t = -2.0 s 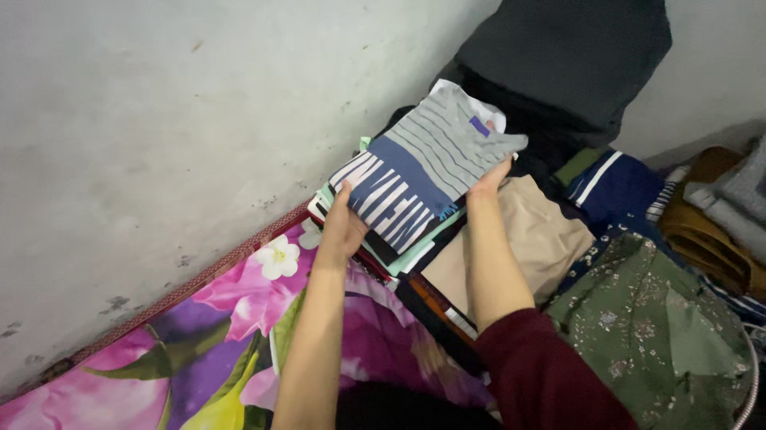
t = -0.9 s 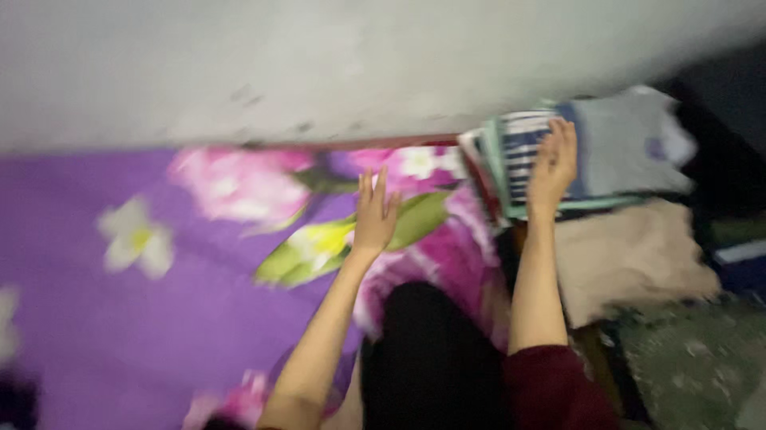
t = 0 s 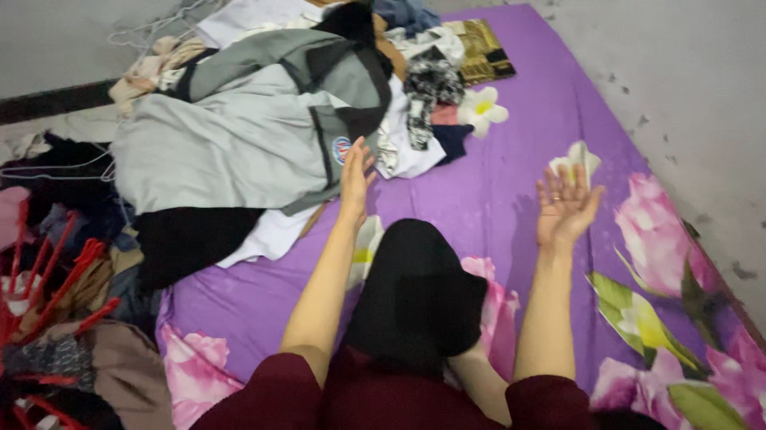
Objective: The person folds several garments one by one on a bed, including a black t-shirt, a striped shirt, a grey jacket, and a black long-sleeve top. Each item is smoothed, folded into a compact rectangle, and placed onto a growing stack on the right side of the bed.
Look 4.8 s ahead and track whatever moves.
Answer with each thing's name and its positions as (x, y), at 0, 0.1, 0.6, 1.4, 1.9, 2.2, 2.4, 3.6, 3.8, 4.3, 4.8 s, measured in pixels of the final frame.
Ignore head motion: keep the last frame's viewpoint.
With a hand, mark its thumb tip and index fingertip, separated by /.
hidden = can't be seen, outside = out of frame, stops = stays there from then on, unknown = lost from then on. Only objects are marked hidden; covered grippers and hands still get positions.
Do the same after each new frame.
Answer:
grey polo shirt with black collar: (251, 125) (251, 125) (251, 125) (305, 122) (458, 236) (526, 276) (558, 291) (633, 287) (572, 243) (538, 236) (520, 221)
left hand: (356, 151)/(362, 141) (341, 148)/(346, 138) (325, 84)/(323, 72) (360, 68)/(352, 60) (499, 148)/(492, 133) (579, 180)/(584, 173) (636, 189)/(637, 185) (650, 175)/(668, 170) (567, 135)/(595, 122) (542, 291)/(560, 279) (508, 302)/(531, 296)
right hand: (601, 190)/(576, 167) (556, 169)/(532, 152) (406, 151)/(404, 148) (467, 176)/(465, 173) (672, 308)/(674, 304) (743, 398)/(762, 403) outside (570, 294)/(571, 296) (481, 232)/(487, 221) (644, 365)/(649, 360) (551, 265)/(555, 264)

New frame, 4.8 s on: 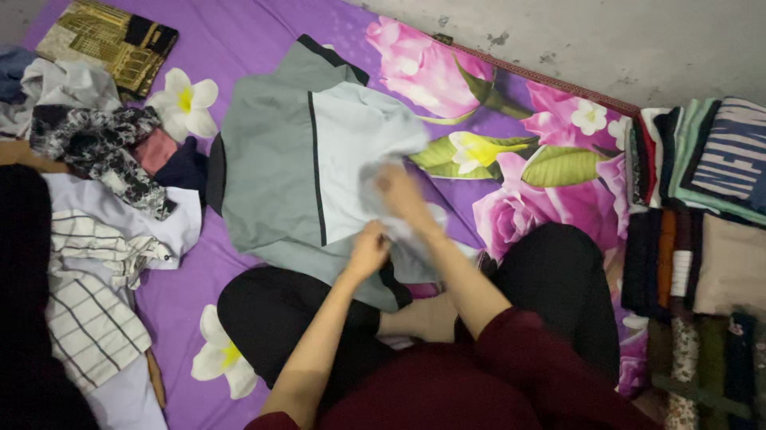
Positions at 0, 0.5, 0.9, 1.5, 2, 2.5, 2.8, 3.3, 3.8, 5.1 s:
grey polo shirt with black collar: (326, 173) (314, 168) (370, 173) (361, 162) (371, 162) (387, 175) (385, 188) (386, 190) (380, 162) (381, 161)
left hand: (384, 246)/(395, 224) (329, 193)/(318, 172) (329, 190)/(316, 168) (324, 188)/(311, 166) (421, 262)/(428, 226) (424, 293)/(442, 283) (417, 324)/(424, 303) (356, 311)/(360, 294) (305, 147)/(297, 130) (257, 241)/(246, 235)
right hand: (384, 183)/(387, 177) (358, 200)/(371, 179) (533, 156)/(543, 145) (498, 156)/(501, 139) (476, 223)/(466, 208) (538, 249)/(539, 240) (537, 262)/(538, 248) (536, 263)/(530, 252) (534, 180)/(539, 173) (553, 168)/(565, 181)

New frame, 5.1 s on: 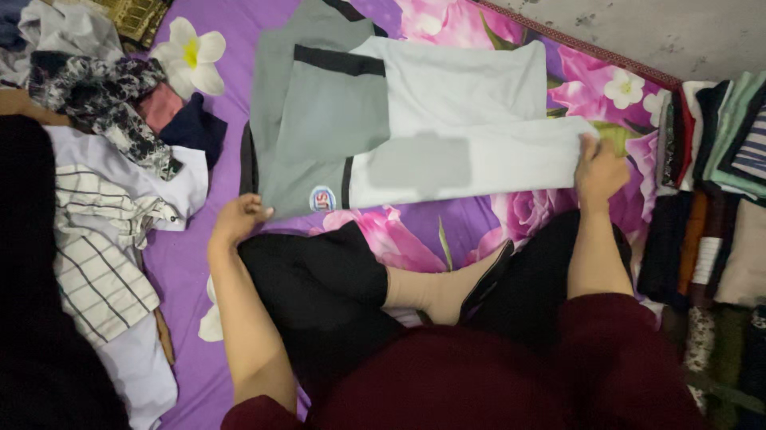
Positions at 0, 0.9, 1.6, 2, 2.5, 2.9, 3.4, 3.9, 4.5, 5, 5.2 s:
left hand: (270, 205)/(259, 198) (259, 218)/(246, 219) (343, 154)/(333, 143) (270, 142)/(282, 154) (308, 155)/(300, 136) (315, 142)/(304, 131) (314, 130)/(306, 114) (313, 128)/(305, 111) (316, 127)/(308, 117) (282, 54)/(262, 51) (274, 50)/(257, 51)
right hand: (581, 139)/(593, 154) (580, 145)/(596, 144) (357, 104)/(362, 89) (369, 185)/(351, 176) (405, 182)/(396, 161) (570, 114)/(578, 107) (519, 78)/(524, 69) (546, 51)/(565, 48) (543, 84)/(547, 68) (529, 44)/(525, 31) (544, 35)/(543, 29)

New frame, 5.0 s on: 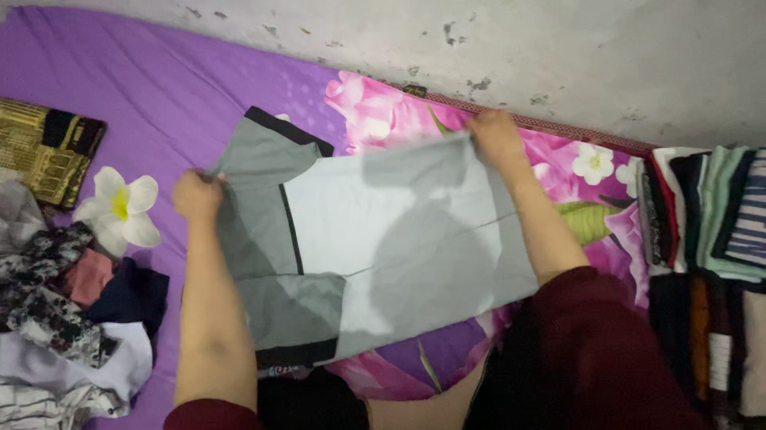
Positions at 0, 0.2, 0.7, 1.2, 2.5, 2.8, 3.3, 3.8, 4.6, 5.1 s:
grey polo shirt with black collar: (365, 245) (366, 243) (364, 265) (375, 274) (363, 273) (371, 279) (369, 273) (364, 274) stops
left hand: (223, 177)/(200, 177) (213, 176)/(194, 180) (198, 245)/(192, 239) (222, 306)/(211, 299) (232, 265)/(202, 256) (227, 278)/(223, 267) (229, 310)/(223, 308) (239, 265)/(222, 241) (332, 261)/(324, 235) (414, 302)/(408, 271)
right hand: (479, 137)/(473, 125) (493, 127)/(491, 122) (524, 180)/(521, 174) (545, 222)/(538, 216) (321, 245)/(320, 225) (327, 270)/(319, 261) (329, 292)/(319, 282) (395, 263)/(391, 249) (466, 230)/(468, 208) (514, 229)/(547, 228)

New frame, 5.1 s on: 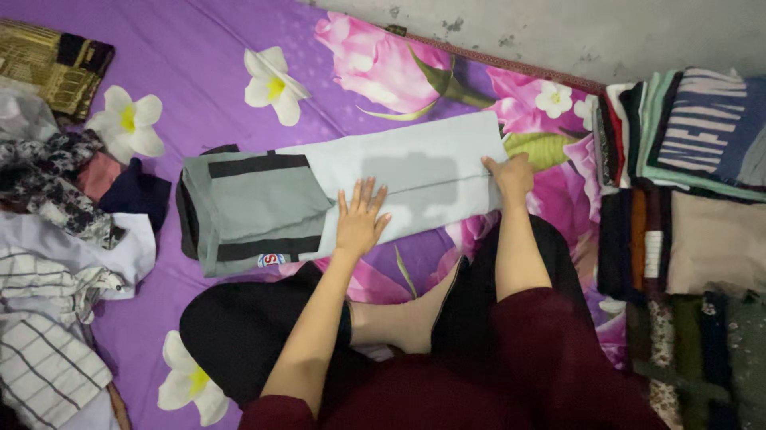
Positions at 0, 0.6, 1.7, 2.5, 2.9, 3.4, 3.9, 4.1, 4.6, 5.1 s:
grey polo shirt with black collar: (345, 193) (350, 194) (297, 194) (272, 207) (261, 202) (269, 202) (243, 216) (268, 241) (321, 235) (370, 264)
left hand: (390, 213)/(385, 185) (358, 199)/(357, 193) (309, 186)/(324, 180) (203, 210)/(195, 212) (262, 196)/(255, 176) (203, 185)/(188, 160) (287, 207)/(292, 196) (280, 223)/(295, 210) (311, 221)/(335, 207) (312, 245)/(343, 234)
right hand: (484, 158)/(515, 159) (496, 155)/(519, 147) (357, 209)/(349, 196) (330, 264)/(316, 230) (318, 209)/(305, 187) (339, 181)/(354, 161) (288, 241)/(284, 227) (287, 309)/(273, 295) (369, 235)/(363, 239) (404, 228)/(397, 227)

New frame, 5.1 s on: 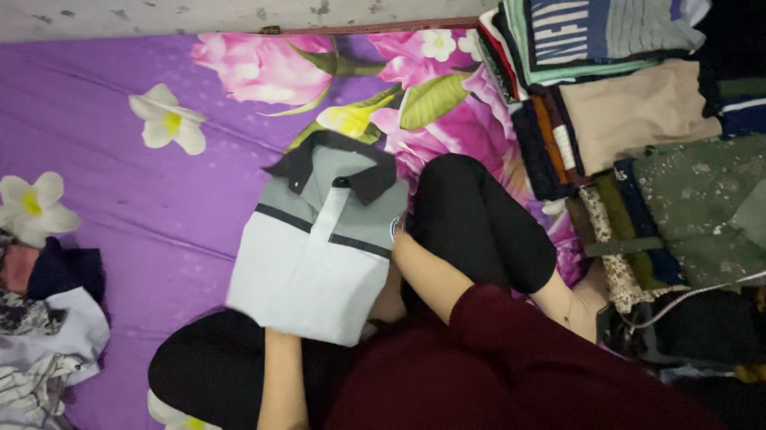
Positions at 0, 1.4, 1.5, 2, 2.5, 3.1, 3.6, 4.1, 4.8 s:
grey polo shirt with black collar: (321, 242) (671, 97) (682, 94) (654, 113) (644, 87) (627, 93) (624, 99) (624, 99) hidden
left hand: (260, 245)/(288, 226) (589, 74)/(592, 64) (603, 71)/(605, 61) (591, 87)/(588, 81) (581, 83)/(567, 67) (608, 114)/(618, 81) (560, 107)/(556, 69) (472, 109)/(458, 67) (175, 223)/(108, 215)
right hand: (344, 201)/(337, 203) (718, 77)/(718, 72) (732, 78)/(732, 74) (744, 83)/(722, 87) outside (641, 55)/(658, 34) (633, 45)/(660, 24) (517, 51)/(545, 20) (230, 158)/(221, 114)

